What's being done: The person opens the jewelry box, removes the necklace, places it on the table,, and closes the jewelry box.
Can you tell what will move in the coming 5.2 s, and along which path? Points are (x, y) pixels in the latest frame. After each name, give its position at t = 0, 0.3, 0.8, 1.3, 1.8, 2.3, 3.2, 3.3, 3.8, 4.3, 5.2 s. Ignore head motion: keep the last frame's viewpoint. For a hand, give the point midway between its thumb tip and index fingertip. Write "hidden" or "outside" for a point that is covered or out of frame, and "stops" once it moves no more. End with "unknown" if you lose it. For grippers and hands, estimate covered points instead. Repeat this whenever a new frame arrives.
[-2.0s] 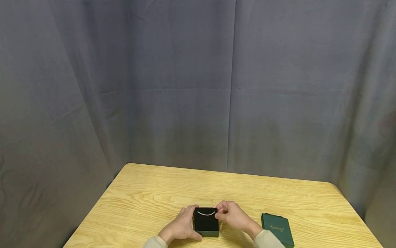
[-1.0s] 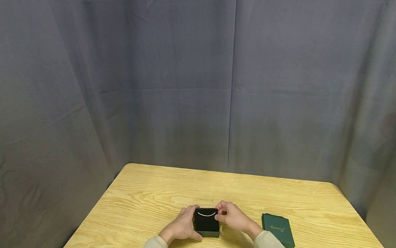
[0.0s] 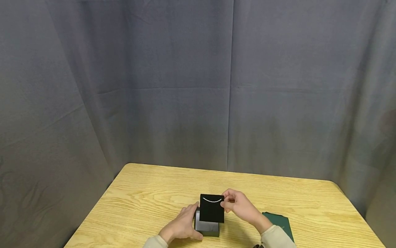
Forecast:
black foam insert pad: (212, 208) (214, 207) (213, 209) (213, 210) (212, 209) (213, 211) (214, 210) (214, 210) (215, 211) (214, 211) (218, 217)
thin silver necklace: (212, 201) (214, 200) (213, 201) (213, 203) (212, 202) (212, 203) (214, 198) (215, 197) (216, 198) (215, 196) (217, 191)
left hand: (202, 213) (203, 208) (205, 205) (208, 207) (208, 207) (209, 207) (209, 207) (209, 207) (209, 207) (208, 209) (206, 214)
right hand: (220, 197) (222, 196) (221, 197) (221, 198) (218, 195) (218, 199) (221, 194) (222, 193) (223, 192) (222, 190) (220, 181)

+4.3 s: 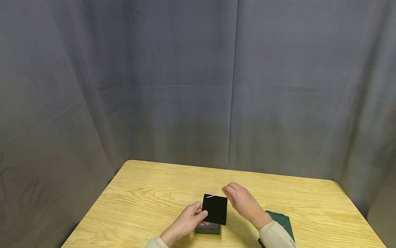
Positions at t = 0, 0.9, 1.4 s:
black foam insert pad: (215, 209) (218, 215) (220, 217)
thin silver necklace: (216, 194) (218, 189) (222, 187)
right hand: (222, 189) (221, 179) (228, 175)

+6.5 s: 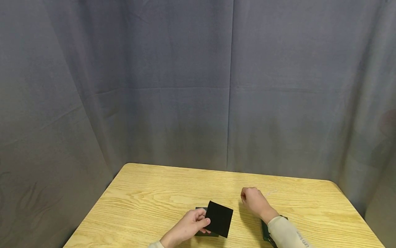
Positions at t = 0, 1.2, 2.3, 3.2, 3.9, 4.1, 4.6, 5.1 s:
black foam insert pad: (218, 219) (216, 212) (214, 208) (215, 214) (213, 214) (213, 214) (211, 217) (210, 218)
left hand: (206, 215) (207, 211) (207, 207) (204, 204) (202, 213) stops
right hand: (240, 194) (235, 205) (224, 193) (221, 203) (219, 202) (218, 202) (215, 202) (214, 204)

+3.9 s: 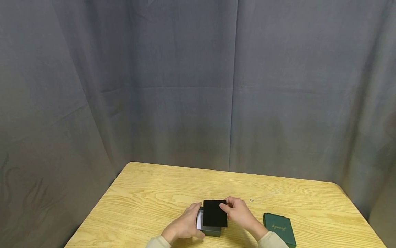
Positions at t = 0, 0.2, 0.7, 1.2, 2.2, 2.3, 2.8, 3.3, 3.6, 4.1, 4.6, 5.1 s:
right hand: (221, 202) (220, 202) (217, 202) (216, 204) (214, 207) (214, 206) (214, 207) (213, 209) (214, 210) (213, 211) (212, 214) (212, 215)

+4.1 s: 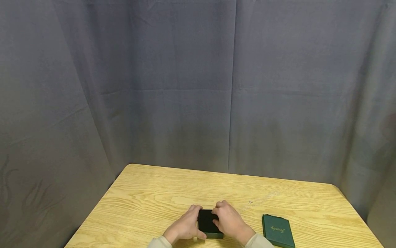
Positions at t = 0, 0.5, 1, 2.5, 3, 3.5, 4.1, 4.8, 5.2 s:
green box lid with gold lettering: (278, 230) (278, 230) (278, 230) (278, 230) (278, 230) (278, 230) (278, 230) (274, 228) (269, 225)
right hand: (213, 212) (211, 216) (211, 216) (254, 208) (269, 215) (275, 222) (277, 225) (274, 225) (269, 221)

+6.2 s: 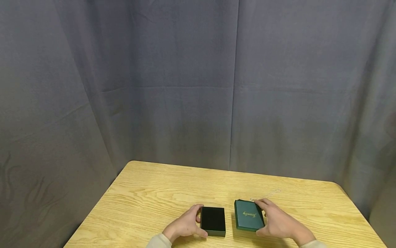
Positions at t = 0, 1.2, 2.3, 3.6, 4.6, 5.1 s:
green box lid with gold lettering: (249, 215) (224, 211) (217, 215) (213, 216) stops
green jewelry box base: (213, 224) (213, 225) (213, 231) (212, 232) stops
right hand: (250, 209) (227, 206) (220, 209) (217, 212) stops

